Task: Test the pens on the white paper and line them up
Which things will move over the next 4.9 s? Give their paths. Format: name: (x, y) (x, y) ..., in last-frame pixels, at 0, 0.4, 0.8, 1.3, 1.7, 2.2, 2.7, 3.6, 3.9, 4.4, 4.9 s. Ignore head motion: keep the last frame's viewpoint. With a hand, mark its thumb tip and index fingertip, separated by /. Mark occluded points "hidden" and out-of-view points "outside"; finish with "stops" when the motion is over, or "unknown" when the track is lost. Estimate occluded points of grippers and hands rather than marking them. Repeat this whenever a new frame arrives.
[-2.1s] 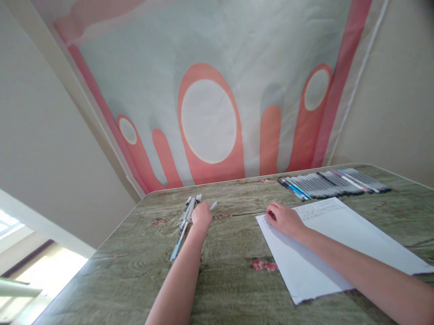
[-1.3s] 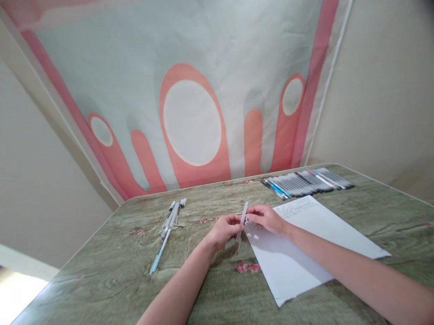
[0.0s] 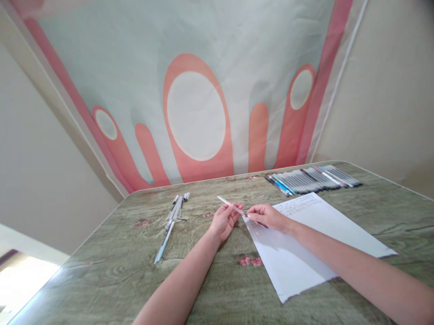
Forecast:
translucent white pen with black end: (236, 209) (235, 208) (231, 203) (250, 219) (253, 212) (253, 212) (253, 212) (253, 212) (253, 211) (252, 204) (251, 206)
left hand: (233, 206)/(232, 205) (238, 207)/(237, 208) (231, 203)/(232, 204) (250, 214)/(256, 217) (231, 207)/(234, 208) (186, 208)/(191, 198) (189, 206)/(190, 204) (186, 206)/(184, 202) (183, 206)/(183, 205) (235, 207)/(234, 206) (242, 211)/(241, 209)
right hand: (249, 216)/(248, 219) (255, 202)/(255, 209) (255, 203)/(252, 209) (251, 207)/(246, 205) (255, 205)/(250, 203) (255, 206)/(250, 203) unknown

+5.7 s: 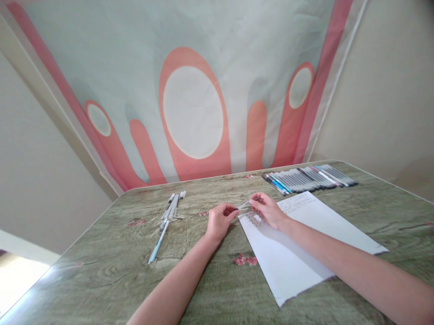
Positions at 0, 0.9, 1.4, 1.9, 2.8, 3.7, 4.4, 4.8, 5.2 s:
left hand: (239, 212)/(236, 211) (235, 207)/(234, 214) (230, 203)/(233, 212) (232, 206)/(232, 208) (236, 208)/(234, 200) (231, 204)/(233, 214) (231, 204)/(234, 215) (233, 205)/(234, 205) (235, 207)/(236, 207)

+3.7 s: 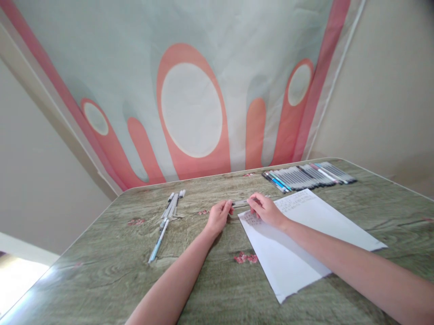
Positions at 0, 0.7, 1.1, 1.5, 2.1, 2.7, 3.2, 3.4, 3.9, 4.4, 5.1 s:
translucent white pen with black end: (244, 203) (245, 204) (246, 201) (245, 202) (245, 201) (246, 202) (245, 203) (248, 197) (269, 188) (279, 201) (283, 207)
left hand: (230, 202)/(233, 212) (231, 202)/(234, 213) (233, 203)/(234, 203) (235, 205)/(236, 205) (233, 205)/(235, 208) (234, 208)/(236, 204) (236, 209)/(234, 209) (241, 212)/(241, 205) (290, 289)/(289, 254) (285, 287)/(286, 252) (284, 269)/(279, 238)
right hand: (250, 201)/(250, 204) (250, 202)/(249, 204) (250, 201)/(250, 203) (250, 201)/(250, 202) (249, 201)/(250, 203) (249, 200)/(251, 205) (249, 201)/(251, 205) (250, 199)/(252, 198) (264, 185)/(256, 186) (262, 208)/(265, 209) (269, 213)/(271, 215)

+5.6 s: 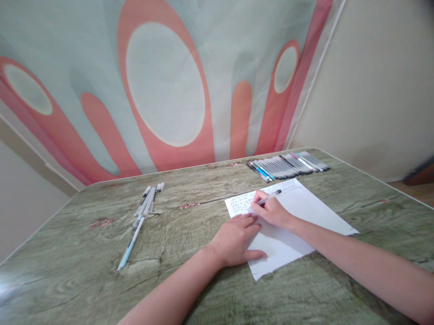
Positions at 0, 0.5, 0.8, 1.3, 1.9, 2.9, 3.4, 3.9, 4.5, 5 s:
translucent white pen with black end: (267, 198) (267, 198) (267, 198) (267, 198) (271, 195) (269, 197) (266, 195) (241, 192) (233, 194) (232, 194)
right hand: (254, 205)/(257, 206) (254, 205)/(256, 206) (254, 204)/(257, 206) (254, 204)/(257, 205) (254, 199)/(255, 200) (252, 201)/(252, 201) (246, 199)/(247, 201) (229, 194)/(230, 194) (230, 192)/(225, 194) (230, 193)/(224, 194)

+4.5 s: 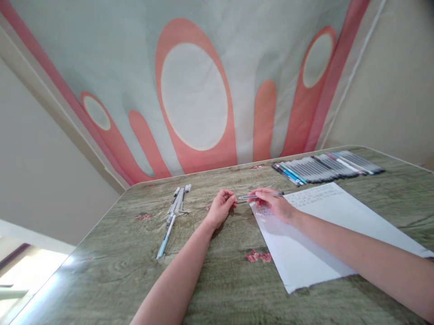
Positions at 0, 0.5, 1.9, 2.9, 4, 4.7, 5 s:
left hand: (236, 197)/(233, 196) (238, 197)/(234, 197) (237, 198)/(235, 197) (193, 190)/(193, 183) (221, 199)/(224, 194) (230, 192)/(228, 192) (231, 193)/(229, 192)

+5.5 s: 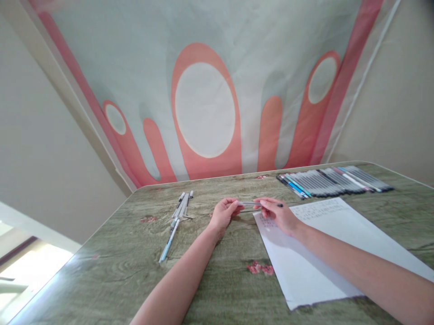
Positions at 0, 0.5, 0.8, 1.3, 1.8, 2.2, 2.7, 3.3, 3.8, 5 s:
translucent white pen with black end: (258, 204) (257, 207) (257, 208) (258, 210) (257, 212) (246, 206) (274, 185) (280, 185) stops
light blue and white pen: (169, 241) (169, 241) (169, 241) (169, 241) (169, 241) (169, 241) (169, 241) (169, 241) (169, 242) (234, 230)
left hand: (238, 202)/(237, 202) (244, 204)/(241, 197) (247, 208)/(243, 196) (247, 208)/(243, 196) (249, 208)/(242, 194) (233, 198)/(227, 190) (237, 202)/(233, 196) (205, 214)/(203, 215) (181, 227)/(174, 225) (237, 217)/(233, 219)
right hand: (262, 202)/(254, 201) (259, 208)/(251, 203) (261, 210)/(251, 204) (260, 213)/(249, 205) (259, 216)/(248, 207) (256, 212)/(250, 208) (286, 193)/(289, 195) (290, 192)/(294, 191) (284, 195)/(286, 196) (255, 226)/(250, 221)

